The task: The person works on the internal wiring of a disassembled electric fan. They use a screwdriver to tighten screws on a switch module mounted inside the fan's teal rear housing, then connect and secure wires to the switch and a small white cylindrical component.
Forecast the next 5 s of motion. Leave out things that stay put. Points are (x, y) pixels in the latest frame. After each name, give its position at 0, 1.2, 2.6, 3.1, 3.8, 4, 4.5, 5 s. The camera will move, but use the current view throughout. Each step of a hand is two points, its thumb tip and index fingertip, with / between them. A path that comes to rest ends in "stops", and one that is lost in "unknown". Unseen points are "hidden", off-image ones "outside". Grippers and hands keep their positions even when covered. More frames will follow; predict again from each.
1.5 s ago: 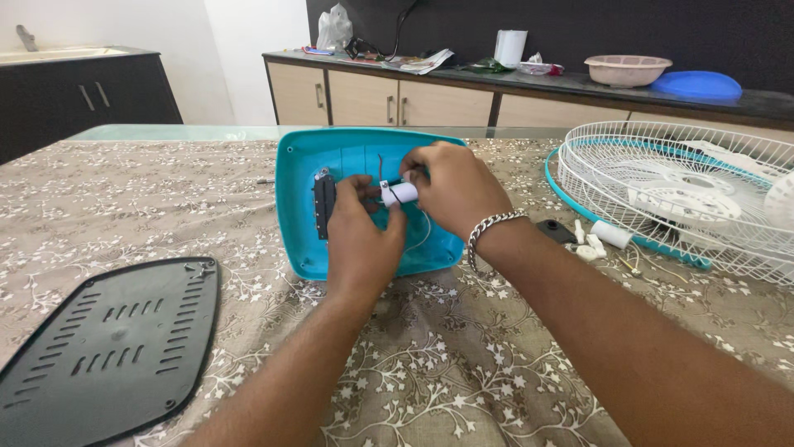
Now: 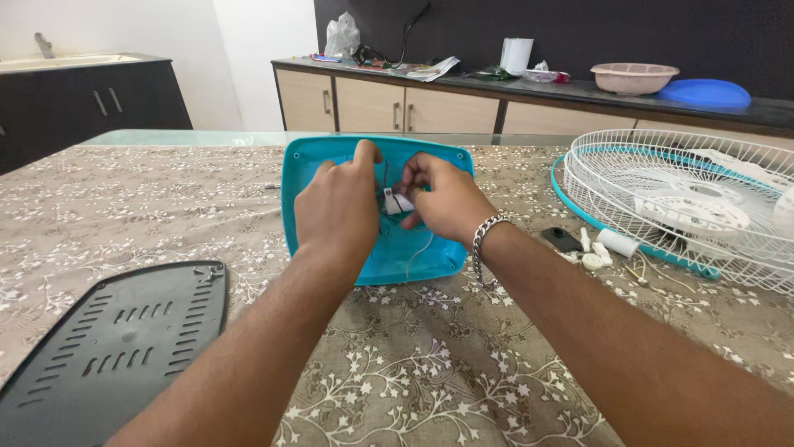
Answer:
thin white wire: (423, 247) (406, 224) (438, 204) (427, 210) (428, 187) (413, 186) (407, 198) (410, 195)
left hand: (360, 188)/(371, 163) (379, 152)/(375, 155) (373, 177)/(373, 172) (375, 179)/(374, 172) (395, 183)/(400, 171) (400, 187)/(397, 169) (399, 194)/(400, 183) (401, 215)/(406, 198)
right hand: (407, 192)/(404, 186) (419, 234)/(407, 223) (442, 193)/(440, 195) (430, 205)/(427, 210) (428, 189)/(427, 187) (417, 192)/(413, 187) (415, 195)/(409, 197) (421, 197)/(411, 200)

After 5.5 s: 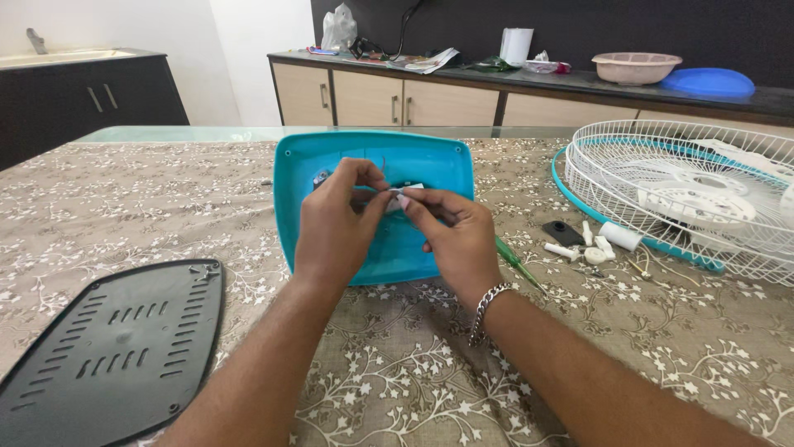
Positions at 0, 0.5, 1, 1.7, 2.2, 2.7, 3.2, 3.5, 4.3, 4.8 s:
left hand: (389, 196)/(376, 180) (378, 179)/(341, 153) (361, 175)/(330, 148) (392, 188)/(375, 172) (379, 182)/(362, 170) (377, 185)/(364, 172) (383, 188)/(374, 169) (388, 200)/(375, 171) (383, 200)/(386, 193) (389, 207)/(390, 198)
right hand: (408, 204)/(405, 197) (408, 201)/(406, 196) (441, 186)/(434, 186) (433, 182)/(430, 180) (426, 186)/(430, 185) (405, 208)/(408, 205) (413, 194)/(419, 194) (412, 196)/(403, 186) (406, 205)/(401, 201) (410, 200)/(409, 206)

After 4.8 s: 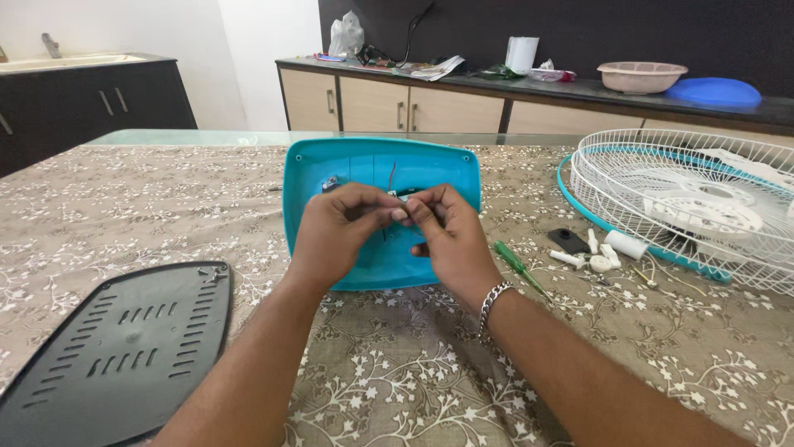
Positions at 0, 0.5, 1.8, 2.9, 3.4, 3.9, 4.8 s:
left hand: (393, 211)/(394, 202) (395, 216)/(394, 205) (382, 191)/(364, 149) (375, 201)/(380, 178) (378, 197)/(366, 182) (384, 217)/(378, 198) (364, 202)/(362, 199)
right hand: (414, 204)/(413, 210) (416, 209)/(415, 208) (424, 212)/(417, 203) (410, 207)/(414, 211) (403, 219)/(400, 209) (407, 214)/(404, 209) (411, 210)/(411, 208)

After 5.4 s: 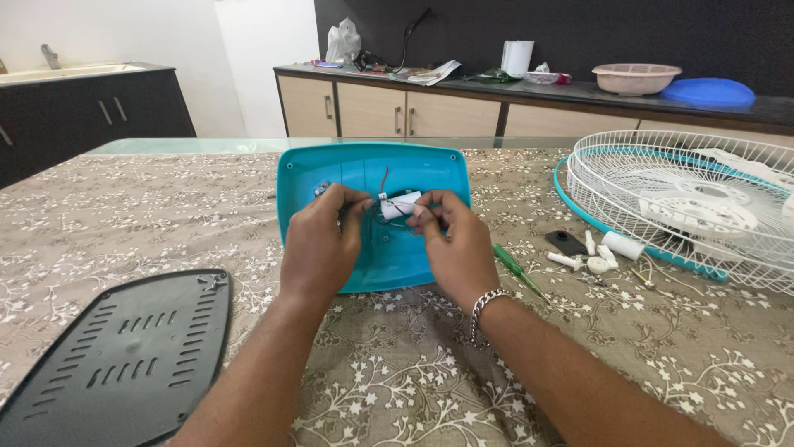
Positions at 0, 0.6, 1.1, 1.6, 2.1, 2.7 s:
thin white wire: (404, 216) (393, 227) (390, 224) (400, 221) (401, 217) (393, 217)
left hand: (364, 203)/(360, 202) (386, 211)/(377, 190) (377, 206)/(363, 183) (387, 213)/(391, 198) (390, 211)/(377, 192) (376, 200)/(360, 197)
right hand: (420, 209)/(418, 210) (399, 228)/(402, 211) (381, 239)/(385, 247) (399, 232)/(395, 228) (404, 233)/(405, 232) (399, 228)/(405, 238)

